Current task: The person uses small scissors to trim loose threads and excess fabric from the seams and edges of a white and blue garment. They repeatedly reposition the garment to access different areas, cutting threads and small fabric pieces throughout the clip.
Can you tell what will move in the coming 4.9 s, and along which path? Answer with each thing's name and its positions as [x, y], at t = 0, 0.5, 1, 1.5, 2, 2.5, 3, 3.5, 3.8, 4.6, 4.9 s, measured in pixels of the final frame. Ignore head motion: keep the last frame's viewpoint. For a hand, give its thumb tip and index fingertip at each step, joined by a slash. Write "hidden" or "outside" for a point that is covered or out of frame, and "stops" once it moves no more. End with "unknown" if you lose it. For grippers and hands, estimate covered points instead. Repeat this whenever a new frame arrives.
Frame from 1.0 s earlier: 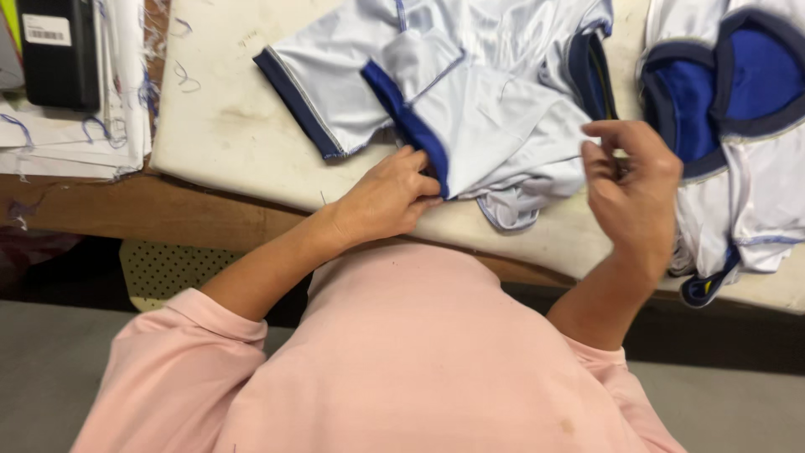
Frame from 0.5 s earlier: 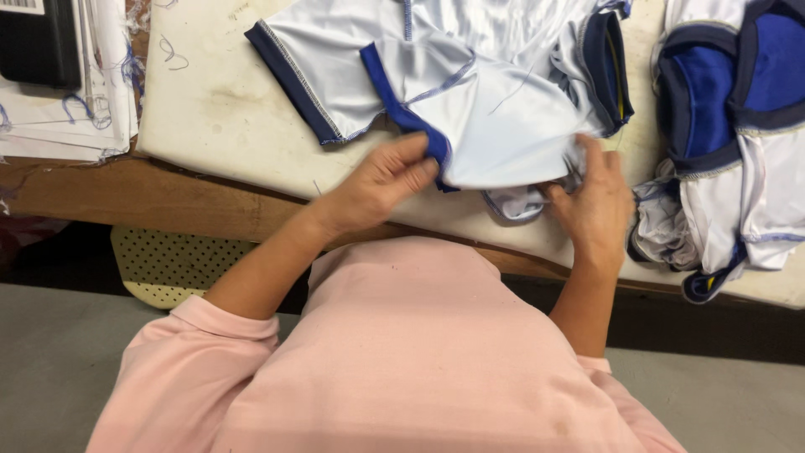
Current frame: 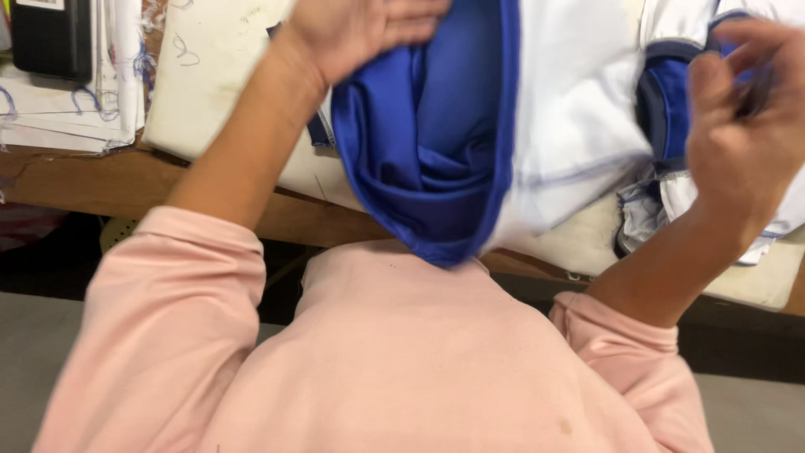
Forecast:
white and blue jersey: [457, 107] [457, 106] [463, 102] [453, 109] [458, 115] [464, 80] [468, 102] [407, 132] [410, 124] [509, 265] [535, 204]
small red thread scissors: [755, 91] [552, 148] [557, 112] [628, 143] [555, 119] [526, 150] [488, 201] [593, 119] [602, 154] stops
right hand: [697, 102]/[701, 85] [530, 140]/[538, 129] [531, 112]/[529, 110] [608, 131]/[625, 139] [520, 116]/[528, 110] [487, 119]/[502, 102] [470, 184]/[484, 161] [558, 131]/[590, 101] [457, 177]/[445, 128] [447, 197]/[422, 180] [434, 133]/[405, 110]

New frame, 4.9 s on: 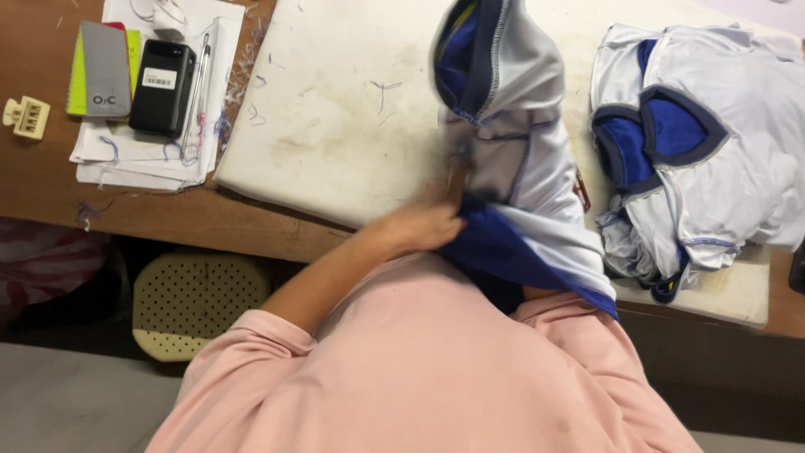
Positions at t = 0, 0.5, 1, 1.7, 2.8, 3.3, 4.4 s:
white and blue jersey: [522, 164] [440, 205] [454, 212] [471, 213] [504, 194] [490, 151] [469, 174]
left hand: [473, 214]/[472, 162] [422, 236]/[425, 226] [393, 212]/[395, 225] [386, 133]/[370, 158] [356, 179]/[351, 119] [474, 222]/[490, 199] [423, 131]/[436, 113]
right hand: [443, 107]/[422, 88] [419, 150]/[407, 136] [414, 151]/[406, 135] [404, 146]/[401, 127] [427, 62]/[429, 44] [433, 38]/outside [453, 103]/[421, 95]

